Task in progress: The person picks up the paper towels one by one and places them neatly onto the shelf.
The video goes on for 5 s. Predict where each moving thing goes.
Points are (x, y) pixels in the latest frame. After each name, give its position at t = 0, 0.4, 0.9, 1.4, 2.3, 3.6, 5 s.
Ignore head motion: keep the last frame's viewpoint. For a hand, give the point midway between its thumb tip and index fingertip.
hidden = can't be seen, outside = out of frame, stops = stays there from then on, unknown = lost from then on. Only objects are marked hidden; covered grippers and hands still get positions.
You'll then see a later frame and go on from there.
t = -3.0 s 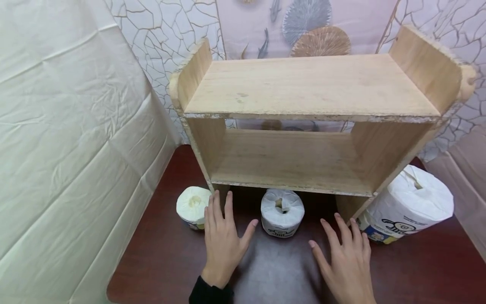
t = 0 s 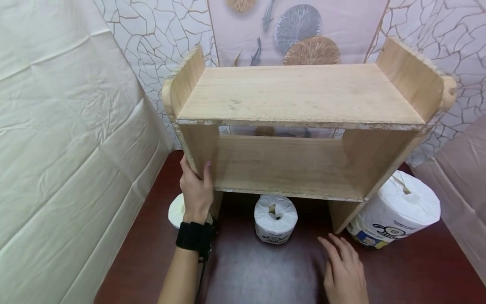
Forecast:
right hand: (328, 248) (328, 246) (330, 236) (340, 233) (375, 220) (391, 187) (385, 191)

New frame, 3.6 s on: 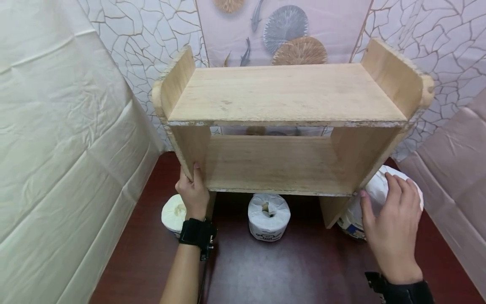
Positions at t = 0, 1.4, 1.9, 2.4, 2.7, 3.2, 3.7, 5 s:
white wrapped paper roll with black print: (386, 200) (384, 200) (384, 199) (384, 199) (384, 199) (387, 200) (395, 201) (401, 209)
right hand: (378, 182) (372, 186) (372, 184) (372, 185) (372, 184) (376, 183) (385, 181) (389, 193)

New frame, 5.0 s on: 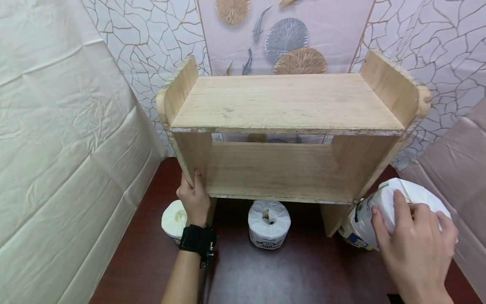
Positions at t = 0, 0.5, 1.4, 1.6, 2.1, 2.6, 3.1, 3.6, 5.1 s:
white wrapped paper roll with black print: (402, 217) (401, 222) (375, 221) (369, 220) (354, 209) (341, 195) (335, 181) (335, 170) (322, 167)
right hand: (390, 200) (390, 207) (366, 211) (357, 210) (344, 200) (328, 185) (321, 171) (318, 159) (304, 153)

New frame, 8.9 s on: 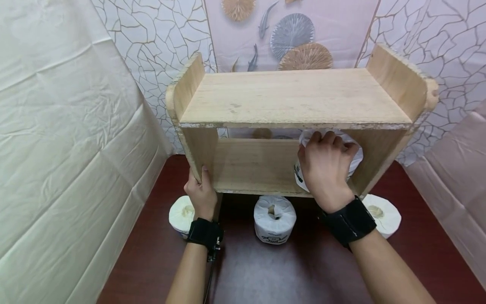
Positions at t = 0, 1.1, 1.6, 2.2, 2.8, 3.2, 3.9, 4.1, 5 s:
right hand: (316, 145) (314, 145) (314, 147) (311, 146) (311, 151) (313, 150) (316, 155) (318, 154) (320, 159)

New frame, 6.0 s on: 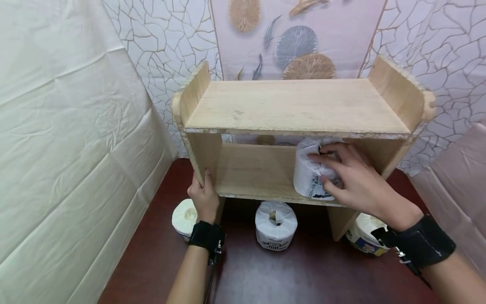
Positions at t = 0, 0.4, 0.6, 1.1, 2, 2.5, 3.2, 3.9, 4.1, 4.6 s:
right hand: (318, 167) (316, 158) (309, 156) (305, 155) (303, 157) (310, 154) (311, 147) (307, 153) (307, 154) (313, 154)

